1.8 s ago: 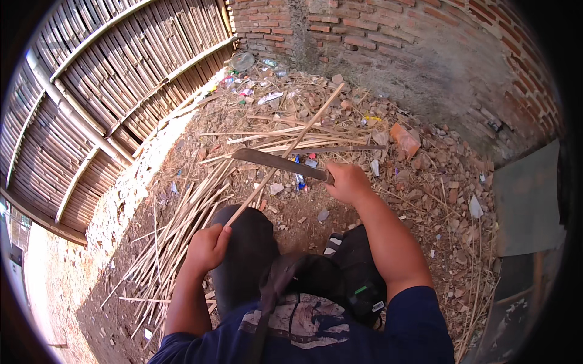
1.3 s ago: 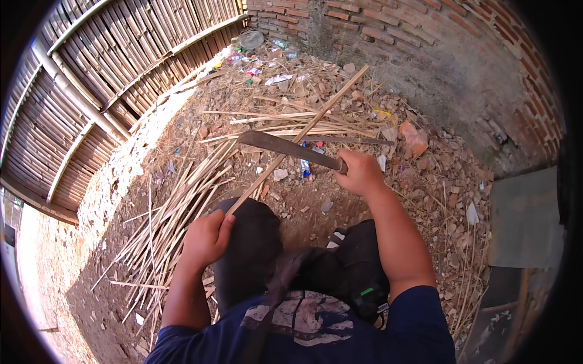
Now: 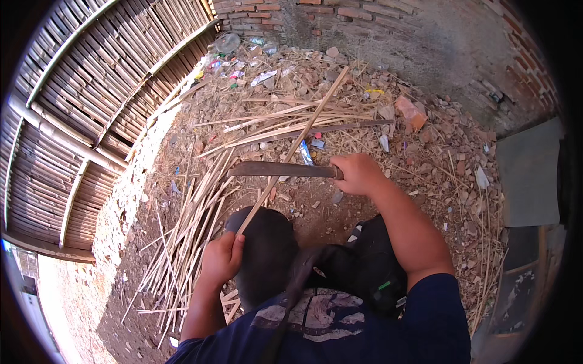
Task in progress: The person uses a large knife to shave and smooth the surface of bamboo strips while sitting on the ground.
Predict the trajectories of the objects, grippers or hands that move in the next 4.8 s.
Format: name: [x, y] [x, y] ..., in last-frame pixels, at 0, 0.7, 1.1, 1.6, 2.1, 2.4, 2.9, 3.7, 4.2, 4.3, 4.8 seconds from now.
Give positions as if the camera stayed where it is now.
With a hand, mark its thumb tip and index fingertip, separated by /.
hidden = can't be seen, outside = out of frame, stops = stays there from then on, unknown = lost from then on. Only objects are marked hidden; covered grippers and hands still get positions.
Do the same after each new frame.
large machete knife: [286, 170] [292, 165] [283, 190] [293, 170] [309, 141] [287, 188] [293, 182] [290, 174] [301, 155] [300, 159] [298, 160]
long thin bamboo strip: [292, 150] [288, 166] [300, 178] [297, 180] [293, 168] [287, 167] [293, 174] [291, 188] stops
left hand: [241, 237]/[233, 248] [244, 259]/[234, 272] [248, 261]/[238, 272] [250, 258]/[241, 269] [244, 252]/[239, 264] [246, 249]/[239, 244] [245, 260]/[244, 239] [244, 258]/[246, 239] stops
right hand: [335, 179]/[336, 171] [333, 186]/[335, 180] [333, 193]/[332, 184] [331, 195]/[331, 186] [342, 169]/[347, 163] [334, 189]/[340, 181] [333, 193]/[333, 185] [330, 192]/[333, 183] [333, 185]/[338, 176] stops

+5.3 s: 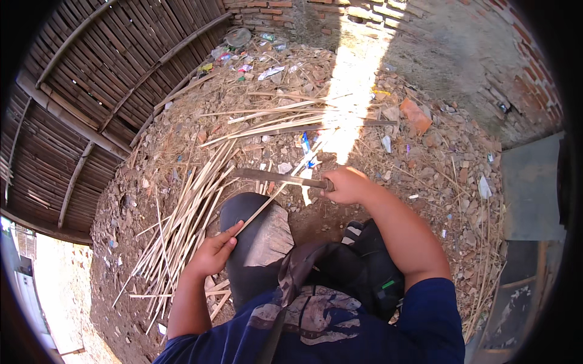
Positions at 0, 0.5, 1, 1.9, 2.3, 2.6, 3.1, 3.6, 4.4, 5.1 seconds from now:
large machete knife: [281, 178] [281, 184] [281, 182] [280, 174] [287, 171] [307, 142] [301, 149] [300, 157] [308, 145] [288, 167]
long thin bamboo strip: [285, 184] [296, 176] [296, 173] [294, 173] [294, 171] [293, 163] [292, 169] [300, 173] stops
right hand: [324, 191]/[328, 182] [326, 194]/[328, 183] [324, 193]/[325, 179] [320, 194]/[323, 173] [327, 192]/[330, 176] [331, 181]/[334, 165] [332, 182]/[336, 170] [335, 184]/[338, 173] [334, 180]/[339, 168] [327, 192]/[331, 180]

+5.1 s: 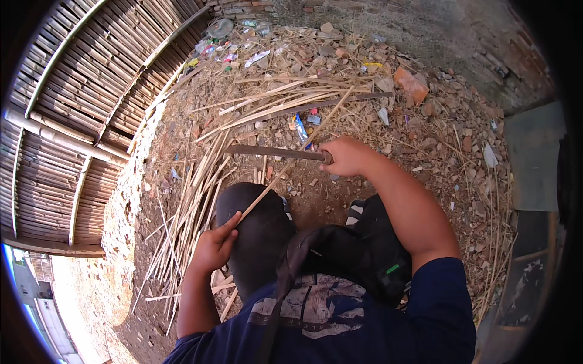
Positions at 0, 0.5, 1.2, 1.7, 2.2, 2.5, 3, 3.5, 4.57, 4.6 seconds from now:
large machete knife: [278, 152] [269, 167] [293, 122] [306, 107] [300, 111] [273, 166] [300, 129] [306, 115] [281, 151] [275, 163]
long thin bamboo strip: [295, 157] [296, 156] [289, 152] [289, 147] [286, 152] [293, 153] [293, 149] [289, 139] [287, 144] [286, 147]
right hand: [321, 174]/[325, 160] [317, 178]/[321, 165] [324, 161]/[328, 147] [328, 152]/[333, 136] [331, 153]/[335, 138] [323, 177]/[323, 164] [334, 159]/[338, 148] [335, 154]/[338, 141] [324, 172]/[326, 157] [323, 176]/[324, 160]

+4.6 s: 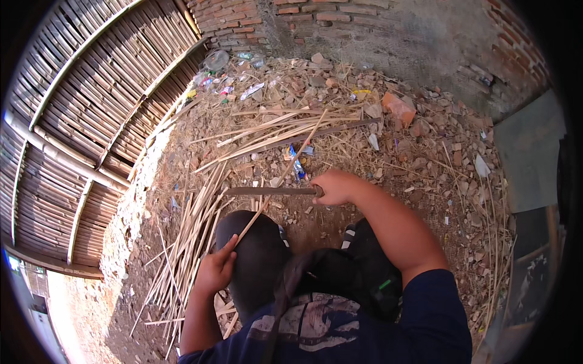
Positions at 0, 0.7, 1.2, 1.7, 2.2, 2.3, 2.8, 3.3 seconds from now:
large machete knife: [272, 191] [295, 154] [294, 149] [296, 153] [305, 147] [296, 158] [290, 164] [296, 156]
right hand: [317, 202]/[318, 188] [326, 187]/[328, 172] [325, 186]/[329, 173] [325, 186]/[329, 174] [327, 180]/[333, 171] [324, 188]/[328, 175] [324, 190]/[327, 177] [327, 185]/[331, 174]

